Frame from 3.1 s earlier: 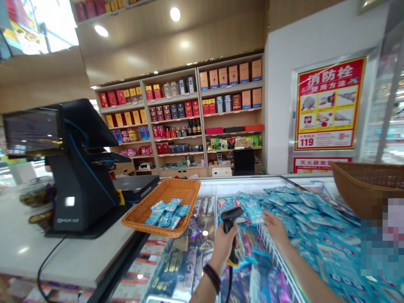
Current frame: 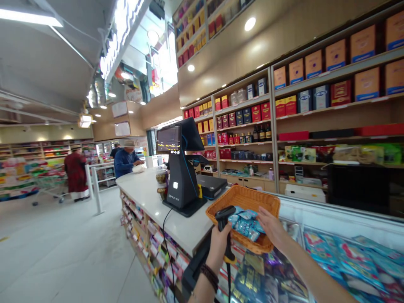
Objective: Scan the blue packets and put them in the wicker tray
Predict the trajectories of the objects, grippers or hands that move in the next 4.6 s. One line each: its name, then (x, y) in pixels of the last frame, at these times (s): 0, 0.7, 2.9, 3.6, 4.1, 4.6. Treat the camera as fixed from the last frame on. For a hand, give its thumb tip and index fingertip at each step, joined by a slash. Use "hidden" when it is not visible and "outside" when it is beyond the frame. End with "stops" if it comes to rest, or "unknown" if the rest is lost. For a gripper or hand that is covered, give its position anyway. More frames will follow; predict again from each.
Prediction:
black and yellow barcode scanner: (224, 226) (323, 251) (342, 276) (310, 255) (234, 226) (232, 230)
small blue packet: hidden hidden (385, 268) (372, 259) (268, 216) (263, 225)
left hand: (234, 219)/(229, 229) (349, 249)/(330, 254) (368, 278)/(350, 286) (326, 249)/(316, 257) (243, 220)/(238, 229) (241, 223)/(236, 234)
right hand: (258, 212)/(257, 207) outside (392, 269)/(393, 274) (373, 261)/(388, 274) (270, 216)/(271, 214) (289, 225)/(286, 222)

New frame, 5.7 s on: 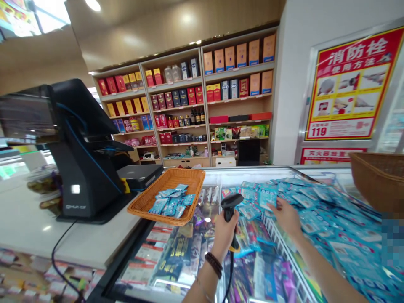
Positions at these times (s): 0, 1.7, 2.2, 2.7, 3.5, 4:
black and yellow barcode scanner: (230, 214) (219, 216) (193, 216) (165, 216) (227, 212) (235, 220)
small blue packet: (268, 199) (246, 195) (215, 198) (187, 200) stops
left hand: (242, 208)/(237, 216) (228, 208)/(224, 215) unknown
right hand: (268, 202)/(269, 200) (246, 203)/(252, 205) unknown

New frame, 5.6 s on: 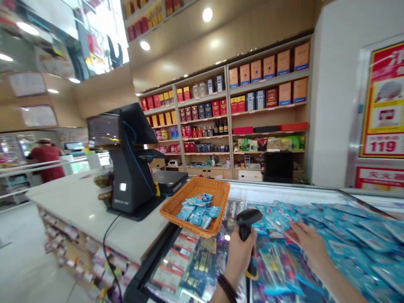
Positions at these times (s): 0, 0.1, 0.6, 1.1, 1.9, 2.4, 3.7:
black and yellow barcode scanner: (247, 233) (227, 224) (174, 220) (203, 219) (268, 233) (267, 237) (266, 239)
small blue packet: (280, 220) (261, 212) (198, 201) hidden hidden hidden hidden
small blue packet: hidden hidden hidden hidden hidden (289, 231) (299, 236)
left hand: (258, 227)/(252, 233) (236, 217)/(231, 225) (182, 211)/(180, 224) (217, 213)/(212, 224) (281, 230)/(274, 237) (278, 235)/(272, 241) (277, 238)/(272, 242)
right hand: (285, 220)/(290, 222) (266, 213)/(271, 215) (196, 202)/(200, 200) (256, 205)/(256, 204) (305, 245)/(301, 232) (295, 230)/(296, 226) (308, 232)/(309, 237)

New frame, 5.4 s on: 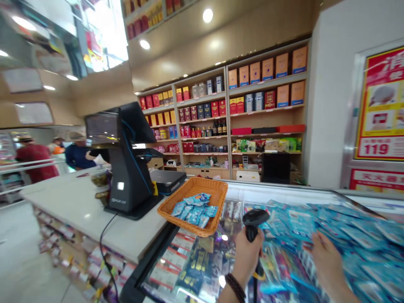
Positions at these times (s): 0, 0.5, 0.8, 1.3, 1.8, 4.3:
black and yellow barcode scanner: (254, 233) (189, 213) (177, 216) (225, 218) (255, 231) (168, 218)
small blue packet: (301, 226) (226, 199) (213, 202) hidden hidden hidden
small blue packet: hidden hidden hidden hidden (288, 231) (212, 198)
left hand: (264, 227)/(259, 236) (197, 205)/(193, 216) (185, 210)/(182, 220) (236, 213)/(230, 221) (269, 226)/(262, 235) (177, 210)/(175, 223)
right hand: (309, 230)/(309, 227) (226, 200)/(227, 201) (226, 203)/(225, 203) (286, 222)/(286, 219) (283, 227)/(288, 228) (223, 199)/(222, 196)

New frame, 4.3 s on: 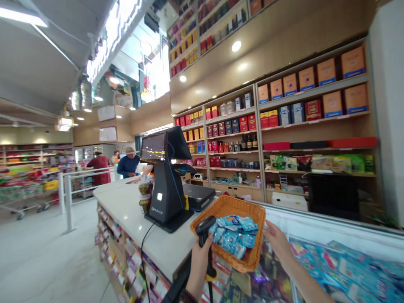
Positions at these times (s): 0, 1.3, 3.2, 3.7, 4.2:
black and yellow barcode scanner: (205, 238) (324, 287) (246, 243) (208, 237) (248, 240)
small blue packet: hidden outside (284, 234) hidden hidden
left hand: (214, 231)/(210, 245) (349, 289)/(337, 300) (256, 237)/(251, 246) (216, 229)/(213, 242) (262, 237)/(255, 249)
right hand: (263, 227)/(261, 224) outside (287, 239)/(290, 237) unknown

